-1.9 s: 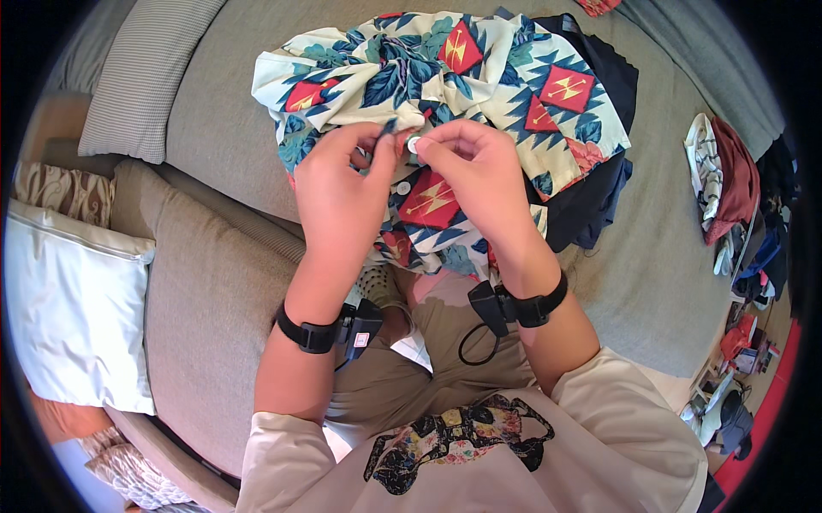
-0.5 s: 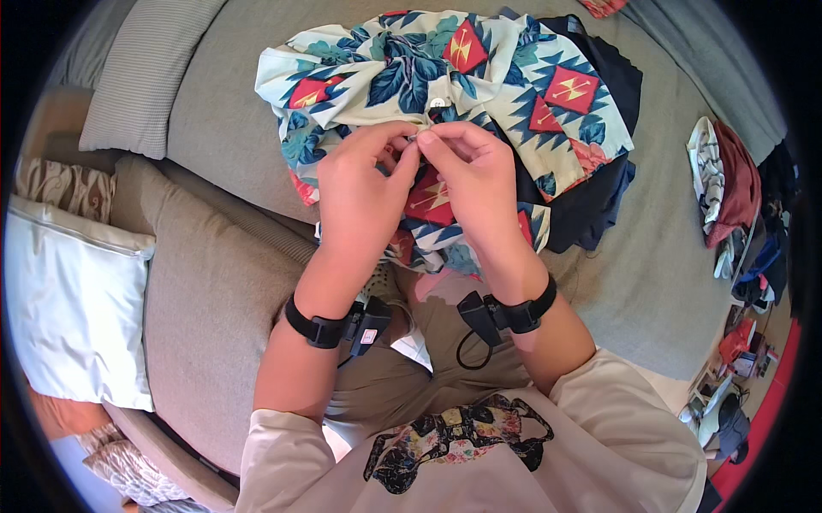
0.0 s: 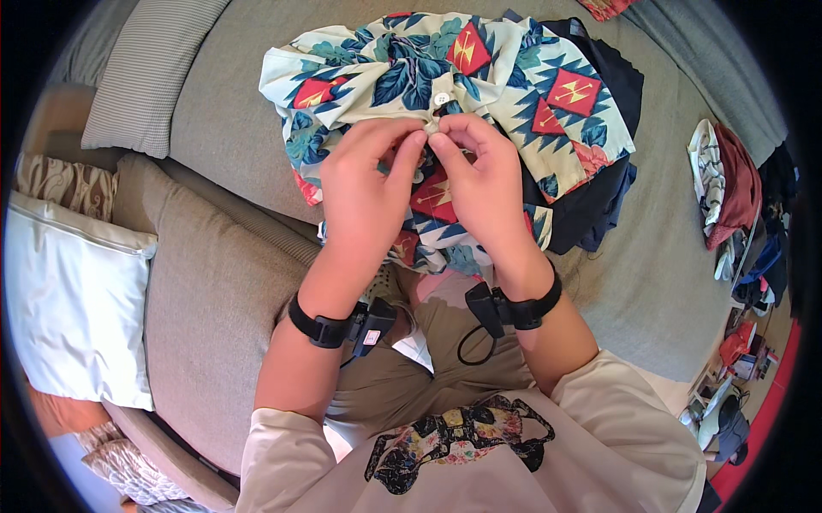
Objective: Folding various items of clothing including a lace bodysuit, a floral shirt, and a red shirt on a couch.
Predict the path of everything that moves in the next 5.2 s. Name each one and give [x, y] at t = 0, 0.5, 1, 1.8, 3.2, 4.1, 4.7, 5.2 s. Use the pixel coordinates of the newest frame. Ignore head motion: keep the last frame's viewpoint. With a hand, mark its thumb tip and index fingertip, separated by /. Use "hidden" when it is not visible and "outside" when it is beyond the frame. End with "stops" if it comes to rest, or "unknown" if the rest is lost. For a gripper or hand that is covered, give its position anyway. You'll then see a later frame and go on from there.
left hand: [418, 139]/[413, 130] [415, 149]/[416, 152] [414, 149]/[414, 153] [418, 152]/[412, 149] [414, 143]/[407, 140] [427, 153]/[426, 140] stops
right hand: [432, 137]/[434, 132] [434, 156]/[431, 157] [439, 152]/[430, 161] [441, 144]/[432, 149] [440, 148]/[432, 142] [442, 149]/[435, 141] [445, 135]/[439, 137] [438, 144]/[440, 148]

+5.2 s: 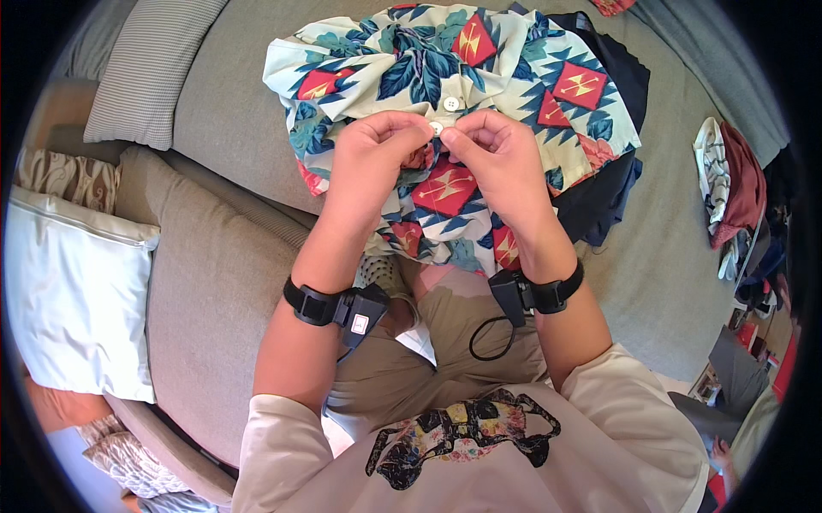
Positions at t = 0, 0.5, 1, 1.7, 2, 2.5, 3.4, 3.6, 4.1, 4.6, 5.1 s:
left hand: [425, 129]/[431, 129] [417, 124]/[423, 125] [375, 120]/[374, 115] [381, 127]/[389, 144] [388, 121]/[405, 131] [414, 152]/[412, 122] [426, 152]/[424, 130] [430, 156]/[426, 134] [431, 158]/[427, 144] [430, 146]/[428, 139] [415, 131]/[425, 131]
right hand: [443, 134]/[445, 138] [447, 129]/[450, 127] [439, 143]/[439, 121] [433, 172]/[442, 168] [436, 181]/[447, 176] [434, 160]/[435, 164] [440, 149]/[433, 156] [445, 148]/[434, 150] [451, 145]/[446, 145] [446, 144]/[448, 148] [445, 130]/[443, 135]

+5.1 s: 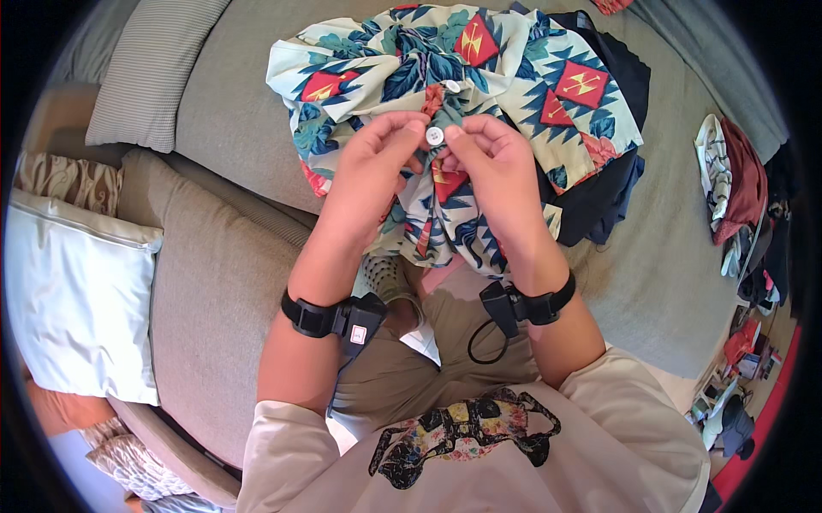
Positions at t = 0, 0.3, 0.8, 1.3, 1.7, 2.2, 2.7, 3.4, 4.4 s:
cream floral shirt with red diamonds: [448, 121] [450, 119] [451, 118] [456, 116] [458, 118] [456, 126] [439, 142] [440, 141] [457, 140]
left hand: [419, 131]/[429, 132] [432, 155]/[432, 156] [383, 136]/[397, 141] [397, 139]/[406, 141] [399, 141]/[407, 142] [359, 140]/[367, 144] [327, 177]/[329, 182] [321, 176]/[308, 214] [311, 187]/[320, 183]
right hand: [449, 130]/[447, 135] [465, 114]/[452, 100] [451, 183]/[455, 168] [504, 155]/[488, 144] [498, 199]/[492, 174] [497, 227]/[496, 216] [499, 206]/[504, 187] [451, 253]/[459, 239] [577, 170]/[572, 166]

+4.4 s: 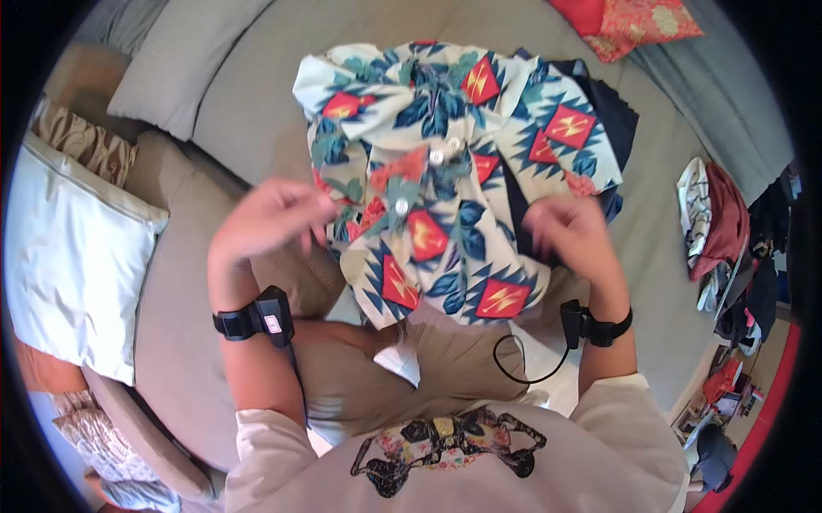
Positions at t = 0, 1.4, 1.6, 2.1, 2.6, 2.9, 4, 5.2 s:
cream floral shirt with red diamonds: [447, 169] hidden [146, 512] [167, 366] [196, 366] [239, 360] [187, 377] [159, 391]

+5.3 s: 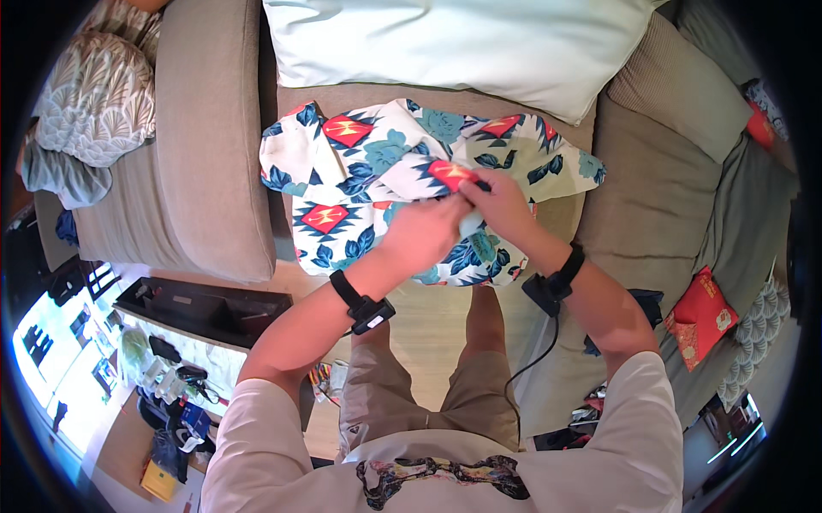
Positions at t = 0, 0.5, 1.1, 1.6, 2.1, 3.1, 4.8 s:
cream floral shirt with red diamonds: [414, 192] [414, 193] [417, 183] [424, 188] [419, 186] [433, 184] [419, 200]
left hand: [453, 226]/[461, 206] [388, 131]/[377, 132] [283, 167]/[280, 142] [161, 148]/[156, 138] [201, 174]/[183, 173] [148, 163]/[145, 151] [366, 173]/[366, 165]
right hand: [460, 187]/[460, 181] [512, 145]/[503, 117] [579, 174]/[584, 183] [626, 176]/[633, 173] [635, 184]/[632, 176] [663, 186]/[665, 183] [485, 181]/[487, 157]

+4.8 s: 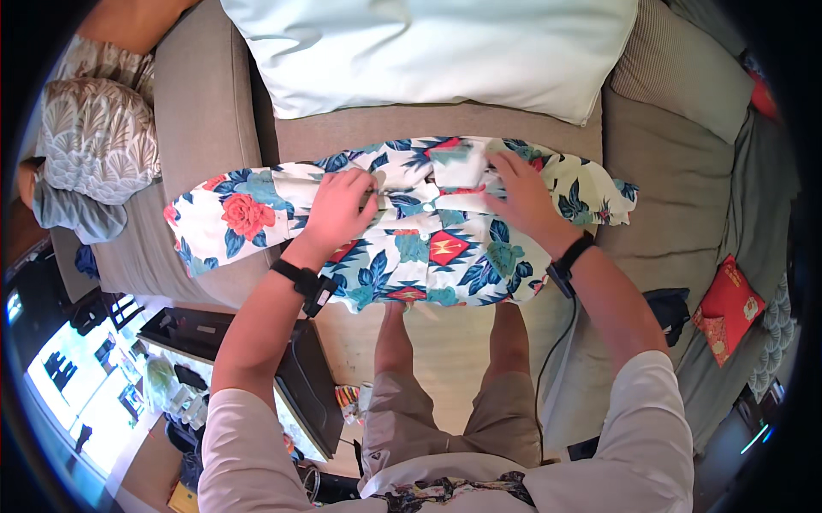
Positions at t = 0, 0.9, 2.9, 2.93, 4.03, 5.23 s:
cream floral shirt with red diamonds: [426, 221] [424, 227] [437, 209] [436, 210] [428, 208] [454, 205]
left hand: [370, 198]/[368, 190] [340, 189]/[340, 169] [366, 194]/[350, 168] [358, 199]/[341, 174] [302, 134]/[297, 139] [383, 230]/[386, 213]
right hand: [494, 194]/[493, 169] [522, 191]/[516, 174] [486, 170]/[495, 149] [481, 176]/[490, 149] [472, 173]/[490, 138] [603, 203]/[597, 206]

